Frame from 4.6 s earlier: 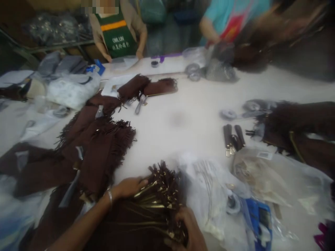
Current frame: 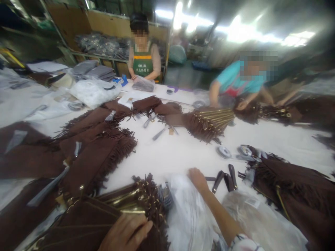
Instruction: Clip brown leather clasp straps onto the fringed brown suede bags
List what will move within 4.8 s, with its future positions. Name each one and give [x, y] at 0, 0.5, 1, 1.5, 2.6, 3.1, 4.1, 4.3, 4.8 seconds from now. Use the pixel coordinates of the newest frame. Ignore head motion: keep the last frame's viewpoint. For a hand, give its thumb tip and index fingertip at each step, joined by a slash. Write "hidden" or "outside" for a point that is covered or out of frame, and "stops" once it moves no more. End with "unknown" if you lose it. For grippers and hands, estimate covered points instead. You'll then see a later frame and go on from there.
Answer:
stack of fringed brown suede bags with gold zippers: hidden [102, 226] [103, 250] [103, 244] [109, 241] [113, 240] [120, 224] [121, 222] [102, 241]
brown leather clasp strap: [208, 178] [193, 190] [170, 237] [168, 246] outside outside outside outside outside
brown leather clasp strap: [218, 181] [218, 181] [218, 181] [218, 181] [218, 181] [218, 181] [223, 179] [222, 189] [214, 244]
right hand: [188, 178]/[189, 175] [189, 185]/[193, 188] [171, 247]/[165, 245] outside outside/[162, 245] outside/[163, 241] [212, 192]/[212, 190] [219, 196]/[214, 197] [210, 209]/[208, 209]

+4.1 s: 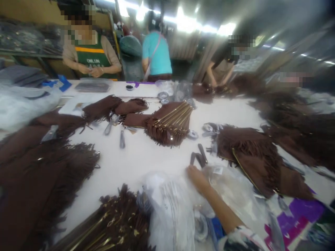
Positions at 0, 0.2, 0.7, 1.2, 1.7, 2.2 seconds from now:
brown leather clasp strap: [192, 160] [191, 170] [185, 231] outside outside outside
right hand: [187, 174]/[187, 172] [193, 176]/[189, 178] [180, 196]/[179, 197] outside outside outside

